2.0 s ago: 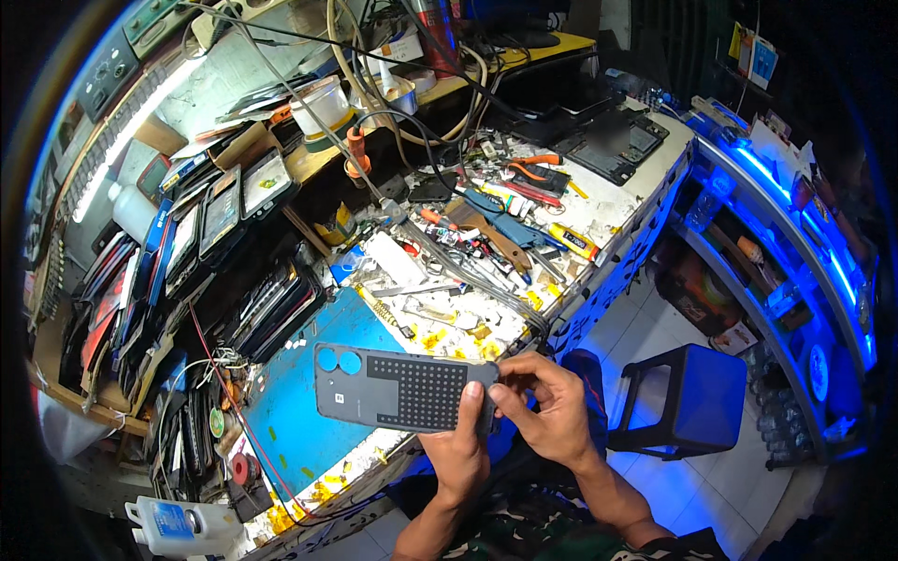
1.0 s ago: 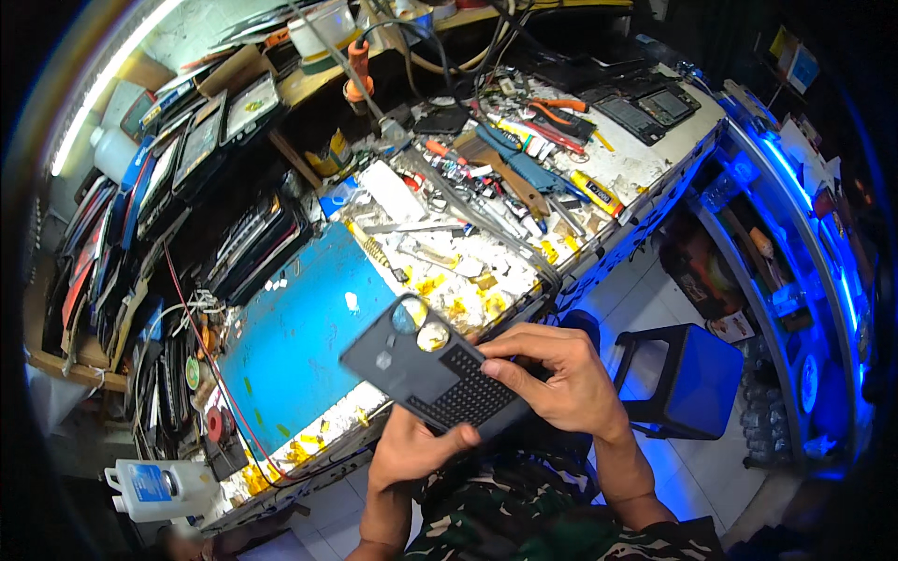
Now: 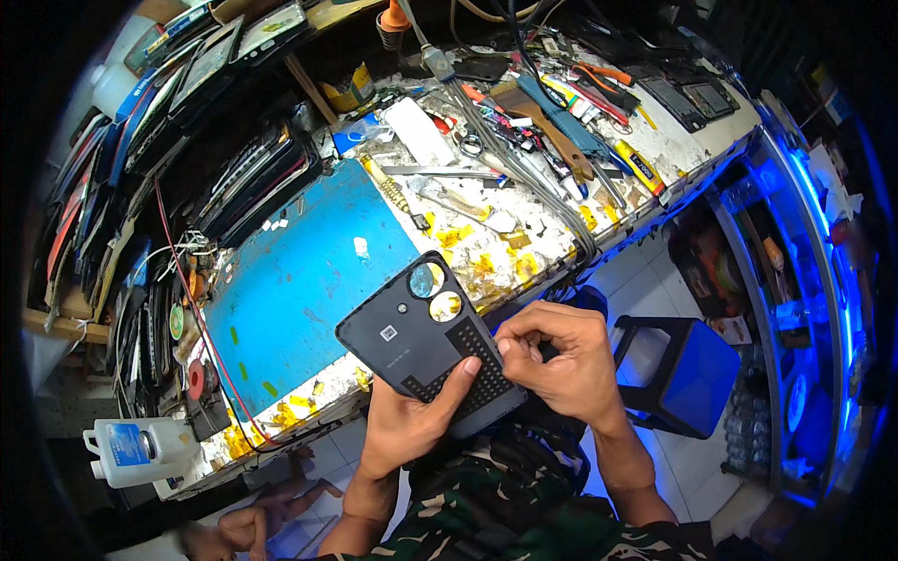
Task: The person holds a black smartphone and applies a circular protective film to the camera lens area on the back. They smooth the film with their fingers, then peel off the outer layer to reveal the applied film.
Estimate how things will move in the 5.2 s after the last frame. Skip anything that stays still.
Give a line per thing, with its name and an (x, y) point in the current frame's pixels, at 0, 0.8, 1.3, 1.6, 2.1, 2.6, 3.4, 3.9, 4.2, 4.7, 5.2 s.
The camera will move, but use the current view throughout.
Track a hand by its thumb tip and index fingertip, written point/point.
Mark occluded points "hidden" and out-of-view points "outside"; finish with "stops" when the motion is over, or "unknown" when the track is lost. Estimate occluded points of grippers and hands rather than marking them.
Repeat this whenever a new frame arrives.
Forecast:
black smartphone back cover: (432, 348) (437, 352) (424, 341) (433, 349) (440, 346) (456, 340) (453, 310) (478, 312) (492, 314) (483, 318) (449, 306)
left hand: (475, 366)/(469, 343) (454, 349)/(434, 325) (441, 342)/(413, 315) (457, 346)/(434, 321) (467, 342)/(437, 316) (481, 338)/(459, 329) (463, 334)/(438, 332) (485, 323)/(453, 300) (493, 331)/(456, 300) (489, 333)/(456, 307) (478, 335)/(448, 313)
right hand: (500, 348)/(502, 339) (494, 345)/(502, 332) (500, 329)/(503, 326) (501, 329)/(502, 322) (500, 347)/(500, 324) (494, 337)/(496, 316) (489, 332)/(494, 319) (514, 316)/(520, 307) (556, 321)/(552, 325) (536, 357)/(533, 329) (501, 347)/(503, 320)

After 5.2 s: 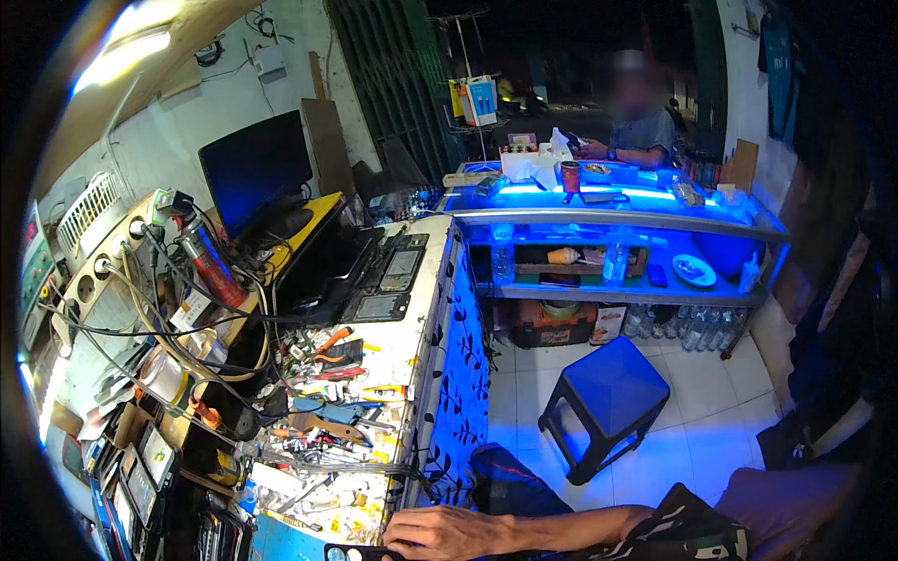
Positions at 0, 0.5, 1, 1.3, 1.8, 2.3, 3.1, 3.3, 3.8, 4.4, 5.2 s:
black smartphone back cover: (365, 554) outside outside outside (385, 555) (354, 537) (358, 535) (356, 532) (352, 530) (362, 526) (410, 545)
left hand: (398, 554)/(376, 556) outside outside (403, 560)/(383, 560) outside/(397, 559) (403, 560)/(376, 555) (398, 559)/outside (392, 557)/(380, 559) (388, 555)/(375, 555) (386, 537)/(373, 534) (410, 534)/(392, 529)
right hand: (401, 552)/(391, 539) (411, 556)/(401, 545) (415, 557)/(405, 547) (415, 558)/(408, 544) (430, 554)/(420, 545) (419, 543)/(425, 533) (405, 550)/(404, 545) (414, 556)/(401, 548) (416, 553)/(411, 547) (401, 526)/(407, 524) (407, 511)/(411, 512)

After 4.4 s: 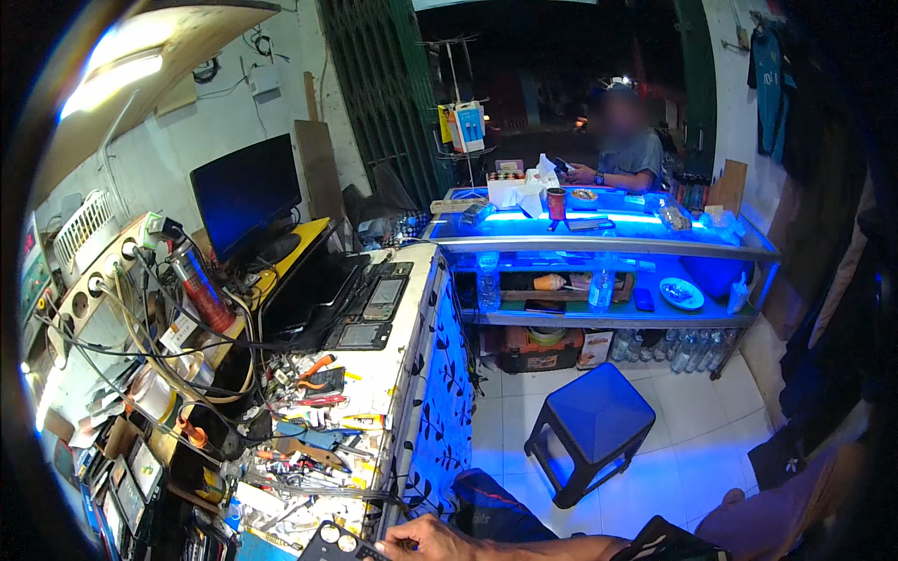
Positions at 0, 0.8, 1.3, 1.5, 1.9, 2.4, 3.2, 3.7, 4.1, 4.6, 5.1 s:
black smartphone back cover: (341, 547) outside outside outside outside outside outside outside outside outside (383, 550)
left hand: (364, 558)/(352, 555) (386, 556)/(369, 551) outside/(386, 559) outside/(389, 560) outside/(388, 560) outside outside outside outside outside outside
right hand: (377, 549)/(384, 546) (383, 534)/(387, 536) (381, 534)/(390, 538) (379, 537)/(379, 532) (380, 533)/(382, 533) (387, 508)/(389, 512) (372, 535)/(378, 533) (372, 527)/(380, 530) (373, 530)/(378, 531) (374, 536)/(373, 532) (392, 530)/(391, 524)

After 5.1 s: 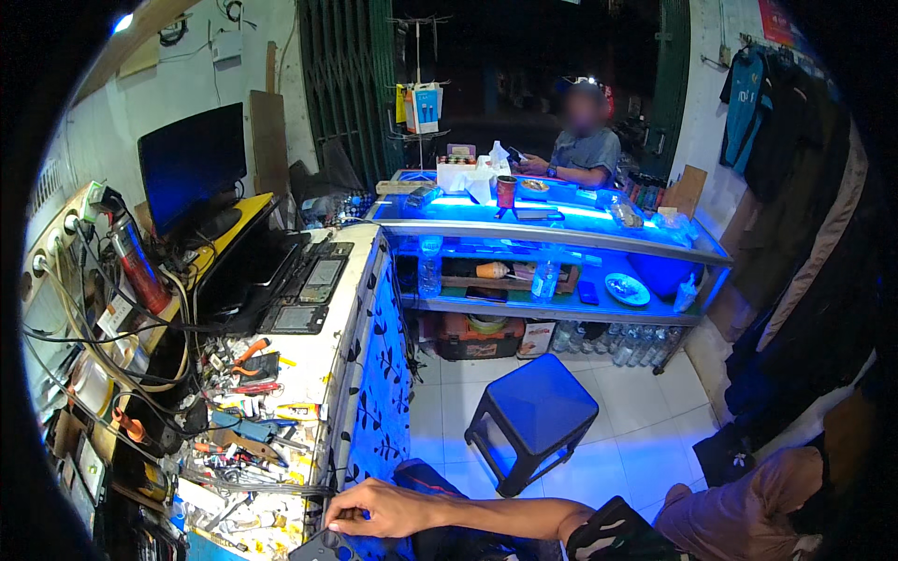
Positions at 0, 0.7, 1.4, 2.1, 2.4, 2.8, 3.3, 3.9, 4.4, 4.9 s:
black smartphone back cover: (328, 550) (348, 548) (345, 531) (361, 544) (356, 543) (362, 549) (354, 542) (366, 546) (378, 550) (363, 542)
left hand: outside outside outside/(345, 552) (359, 553)/(350, 551) (349, 529)/(337, 523) (336, 523)/(342, 501) (345, 524)/(340, 524) (369, 558)/(361, 529) (367, 539)/(372, 546) (353, 535)/(351, 545)
right hand: (335, 529)/(334, 522) (380, 541)/(378, 528) (369, 526)/(359, 521) (376, 529)/(369, 520) (367, 512)/(362, 508) (361, 496)/(352, 489) (359, 522)/(354, 506) (372, 528)/(370, 519) (369, 510)/(387, 504) (374, 537)/(372, 529)

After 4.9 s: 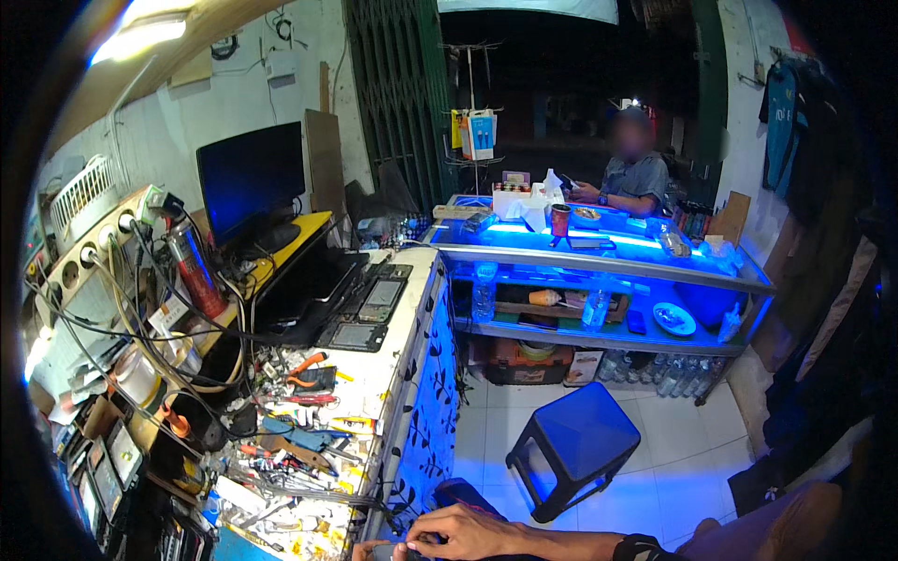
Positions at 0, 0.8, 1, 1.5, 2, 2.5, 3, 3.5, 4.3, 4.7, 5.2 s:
black smartphone back cover: (403, 553) outside outside outside outside outside outside outside (527, 479) (563, 502) (455, 536)
left hand: (393, 545)/(389, 554) (406, 555)/(410, 553) (409, 559)/(415, 553) outside/(408, 554) outside/(414, 554) outside outside outside (408, 557)/(405, 544) outside/(375, 478) (432, 559)/(421, 514)
right hand: (416, 548)/(413, 541) (422, 547)/(422, 542) (422, 552)/(424, 547) (433, 549)/(430, 545) (440, 555)/(447, 548) (447, 556)/(451, 550) outside/(451, 557) (438, 560)/(440, 554) (532, 427)/(521, 432) (513, 504)/(483, 488) (440, 486)/(432, 482)

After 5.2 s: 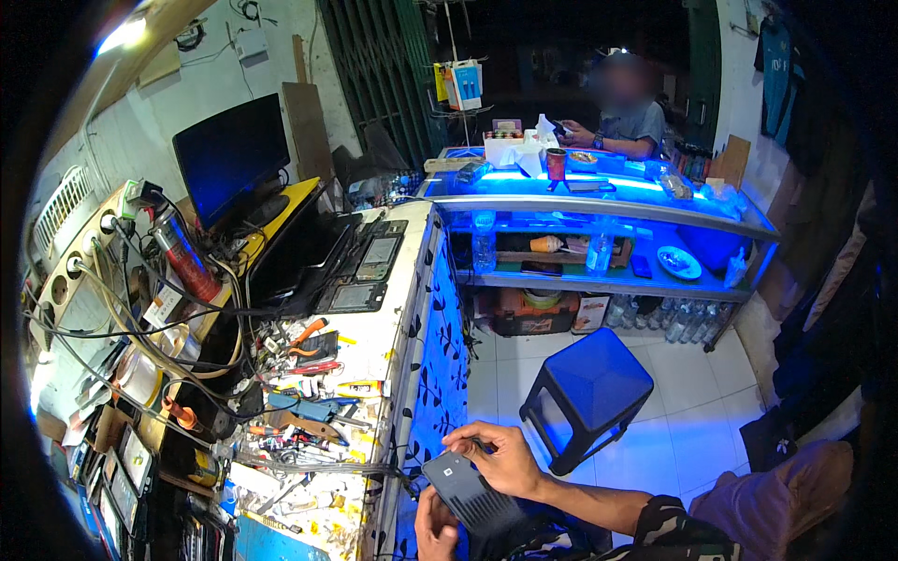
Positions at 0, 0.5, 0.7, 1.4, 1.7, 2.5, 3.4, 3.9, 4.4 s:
black smartphone back cover: (474, 498) (454, 535) (450, 532) (459, 560) (461, 557) (459, 557) (445, 545) (432, 538) (418, 534)
left hand: (453, 525)/(437, 478) (433, 511)/(431, 508) (428, 508)/(425, 505) (455, 532)/(452, 527) (452, 529)/(450, 526) (441, 526)/(432, 519) (431, 526)/(423, 512) (422, 527)/(415, 523) (412, 530)/(400, 521)
right hand: (454, 446)/(446, 442) (457, 493)/(453, 483) (448, 492)/(448, 482) (456, 509)/(459, 504) (444, 503)/(442, 495) (435, 499)/(441, 495) (428, 505)/(427, 498) (413, 512)/(413, 504) (416, 525)/(408, 511)

